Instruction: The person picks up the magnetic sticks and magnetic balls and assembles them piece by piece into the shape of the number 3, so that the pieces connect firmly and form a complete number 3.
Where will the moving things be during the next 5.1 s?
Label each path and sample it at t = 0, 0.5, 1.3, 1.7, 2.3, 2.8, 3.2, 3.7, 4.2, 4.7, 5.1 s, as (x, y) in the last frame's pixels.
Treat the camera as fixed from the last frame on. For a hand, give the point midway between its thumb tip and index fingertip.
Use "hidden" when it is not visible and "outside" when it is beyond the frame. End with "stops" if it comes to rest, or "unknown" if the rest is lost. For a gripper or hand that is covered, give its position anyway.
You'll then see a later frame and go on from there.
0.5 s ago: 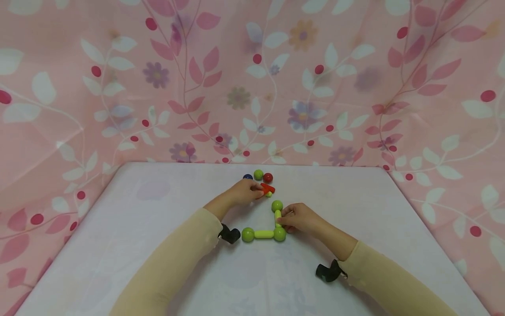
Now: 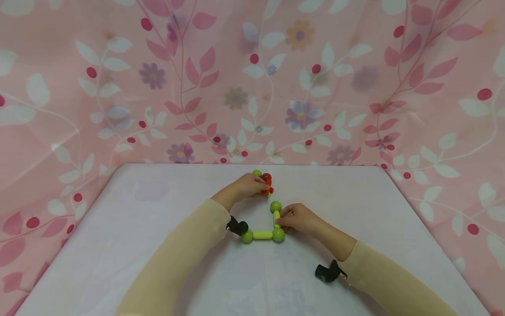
red magnetic stick: (268, 186) (276, 191) (275, 194) (275, 195) (276, 196) stops
left hand: (267, 189) (276, 194) (273, 197) (273, 198) (274, 199) (274, 199) (269, 194) (267, 182) stops
right hand: (276, 222) (276, 223) (277, 223) (277, 225) (278, 225) (278, 226) (278, 226) (278, 227) (279, 229) (280, 228) (283, 215)

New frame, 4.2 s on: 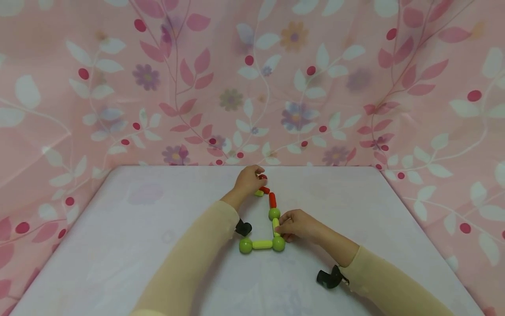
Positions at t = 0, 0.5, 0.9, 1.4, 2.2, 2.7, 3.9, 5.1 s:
red magnetic ball: (262, 179) (262, 179) (264, 180) (263, 181) (268, 178) (270, 184) (270, 189) (272, 193)
left hand: (264, 177) (264, 178) (265, 180) (266, 181) (269, 177) (269, 182) (271, 189) (271, 190)
right hand: (275, 231) (277, 229) (279, 216) (274, 214) (274, 216) stops

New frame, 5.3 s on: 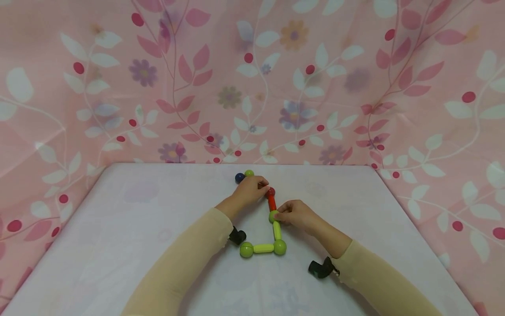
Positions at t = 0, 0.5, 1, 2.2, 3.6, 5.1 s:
yellow-green magnetic stick: hidden hidden (256, 192) (246, 196) (250, 197) (261, 194)
left hand: (267, 188) (263, 186) (258, 183) (246, 196) (251, 198) (261, 195)
right hand: (274, 218) (275, 218) (276, 219) (276, 219) (272, 192) (271, 193)

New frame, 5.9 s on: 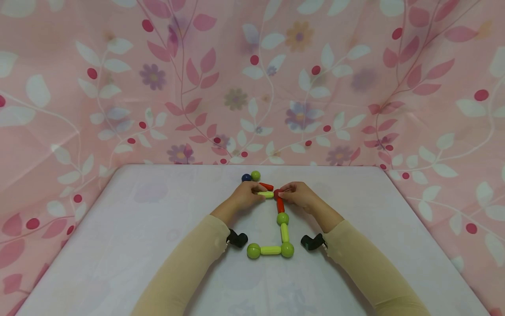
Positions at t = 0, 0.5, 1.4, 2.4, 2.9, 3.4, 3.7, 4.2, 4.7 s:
dark blue magnetic ball: (246, 178) (246, 178) (246, 178) (247, 178) (246, 178) (246, 180) (246, 183) (248, 189) (252, 194)
left hand: (264, 195) (264, 195) (251, 189) (247, 179) (247, 178) (246, 180) (247, 184) (249, 190) (252, 193)

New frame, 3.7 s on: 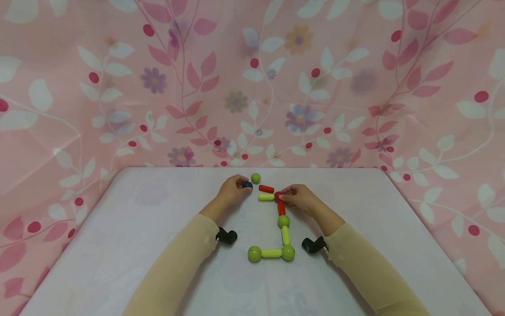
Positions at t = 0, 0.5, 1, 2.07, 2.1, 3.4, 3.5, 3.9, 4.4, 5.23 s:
dark blue magnetic ball: (247, 185) (249, 191) (253, 196) (253, 195) (253, 195) hidden hidden hidden hidden (252, 196)
left hand: (247, 186) (249, 192) (253, 196) (253, 194) (253, 193) (263, 186) (263, 186) (262, 187) (263, 188) (256, 185)

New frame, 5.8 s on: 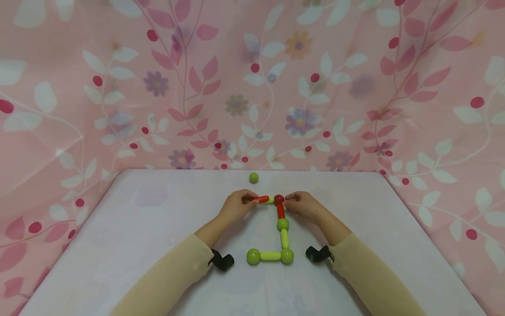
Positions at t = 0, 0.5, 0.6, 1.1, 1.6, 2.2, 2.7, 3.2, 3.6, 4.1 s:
red magnetic stick: (261, 199) (261, 210) (262, 212) (263, 219) (263, 222) (265, 221) stops
left hand: (257, 201) (256, 212) (256, 213) (257, 221) (258, 223) (260, 221) (264, 222) (264, 223) (264, 222) (261, 216)
right hand: (283, 203) (287, 213) (286, 214) (284, 222) stops

